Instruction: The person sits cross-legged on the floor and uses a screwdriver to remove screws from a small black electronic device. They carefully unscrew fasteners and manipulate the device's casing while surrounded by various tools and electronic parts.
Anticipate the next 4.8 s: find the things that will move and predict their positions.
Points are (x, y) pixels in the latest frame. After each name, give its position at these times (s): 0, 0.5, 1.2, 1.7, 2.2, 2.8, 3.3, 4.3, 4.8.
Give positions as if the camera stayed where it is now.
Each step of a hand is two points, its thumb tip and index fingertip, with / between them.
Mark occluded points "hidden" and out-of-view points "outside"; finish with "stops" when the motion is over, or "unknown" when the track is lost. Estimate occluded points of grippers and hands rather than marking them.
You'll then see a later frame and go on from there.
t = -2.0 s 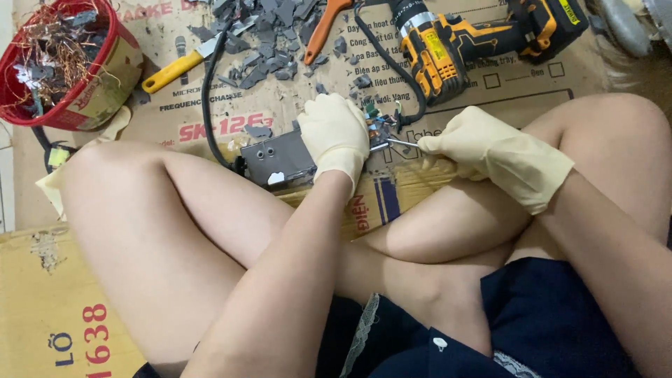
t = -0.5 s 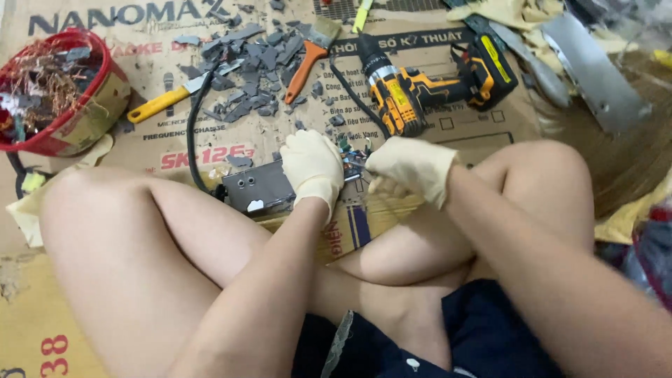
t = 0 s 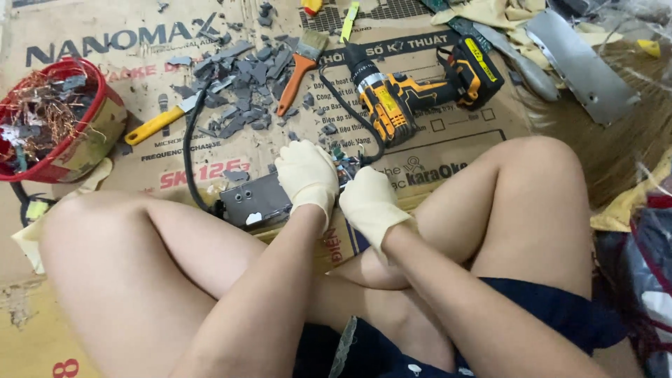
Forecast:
screwdriver with amber handle: (350, 178) (361, 186) (372, 191) (380, 195) (392, 186) (372, 177) (362, 196) (378, 176) (370, 182)
right hand: (351, 182)/(355, 190) (364, 186)/(361, 205) (389, 188)/(391, 201) (381, 196)/(382, 221) (394, 193)/(401, 204) (377, 181)/(384, 186) (354, 195)/(365, 206) (382, 180)/(388, 183) (365, 187)/(376, 192)

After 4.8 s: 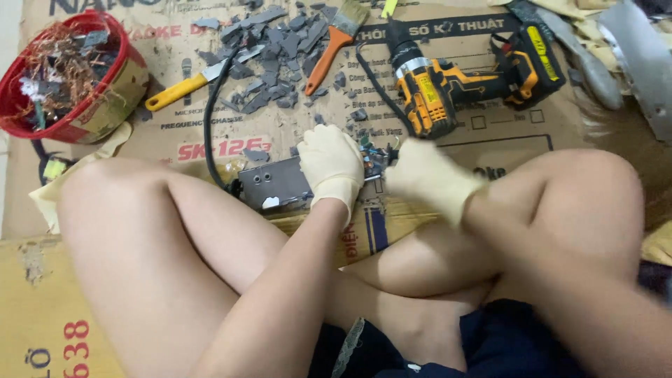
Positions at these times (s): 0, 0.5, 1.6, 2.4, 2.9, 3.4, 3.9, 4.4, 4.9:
screwdriver with amber handle: (396, 171) (386, 176) (397, 155) (388, 162) (391, 171) (388, 176) (428, 145) (394, 160) (400, 156)
right hand: (391, 176)/(401, 180) (388, 178)/(388, 198) (406, 158)/(414, 179) (379, 166)/(394, 168) (386, 169)/(398, 186) (389, 162)/(391, 183) (426, 140)/(428, 163) (399, 165)/(397, 173) (408, 161)/(406, 176)

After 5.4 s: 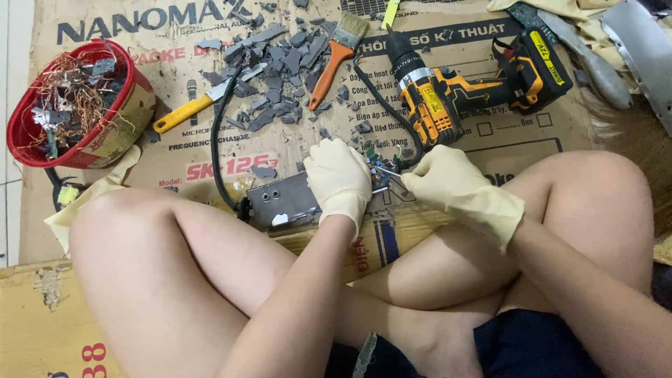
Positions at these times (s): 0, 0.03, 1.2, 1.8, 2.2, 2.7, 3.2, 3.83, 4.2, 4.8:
dark gray electronic device with cables: (313, 191) (313, 191) (322, 186) (321, 187) (322, 187) (323, 188) (352, 183) (373, 161) (358, 167) (331, 189)
screwdriver with amber handle: (403, 177) (403, 176) (399, 165) (414, 174) (423, 172) (414, 149) hidden hidden hidden hidden
left hand: (351, 149)/(344, 158) (351, 148)/(344, 157) (357, 143)/(353, 153) (356, 145)/(351, 152) (358, 146)/(353, 155) (363, 144)/(360, 154) (387, 144)/(386, 154) (387, 120)/(392, 131) (381, 118)/(386, 128) (377, 140)/(373, 158)
right hand: (410, 177)/(409, 184) (411, 177)/(409, 183) (404, 176)/(414, 180) (411, 176)/(415, 200) (419, 182)/(424, 171) (417, 139)/(417, 129) (410, 145)/(408, 135) (419, 117)/(422, 110) (399, 124)/(403, 117) (394, 147)/(403, 147)

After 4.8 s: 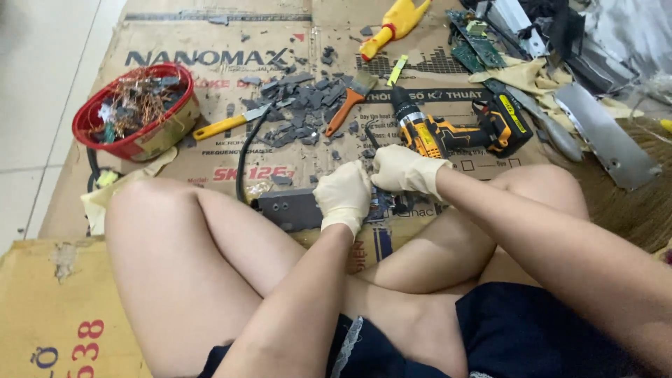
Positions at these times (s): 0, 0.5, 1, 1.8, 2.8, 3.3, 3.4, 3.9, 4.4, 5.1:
right hand: (374, 178)/(380, 181) (372, 180)/(380, 185) (362, 172)/(379, 177) (386, 179)/(386, 173) (372, 180)/(378, 179) (362, 172)/(368, 170) (365, 172)/(370, 168) (364, 168)/(383, 179) (372, 170)/(386, 181) (377, 166)/(372, 161)

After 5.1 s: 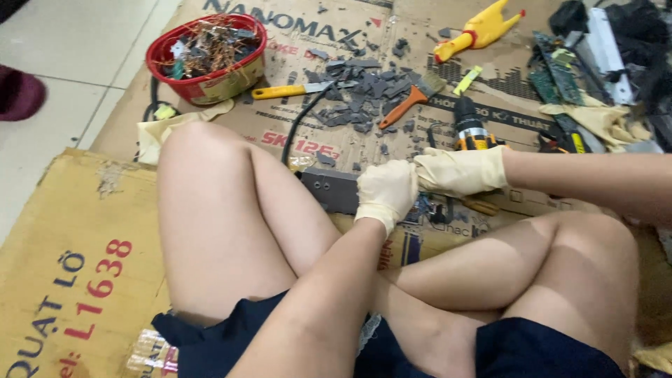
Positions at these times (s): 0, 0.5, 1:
right hand: (432, 179)/(428, 173) (418, 186)/(430, 197) (423, 183)/(430, 186)

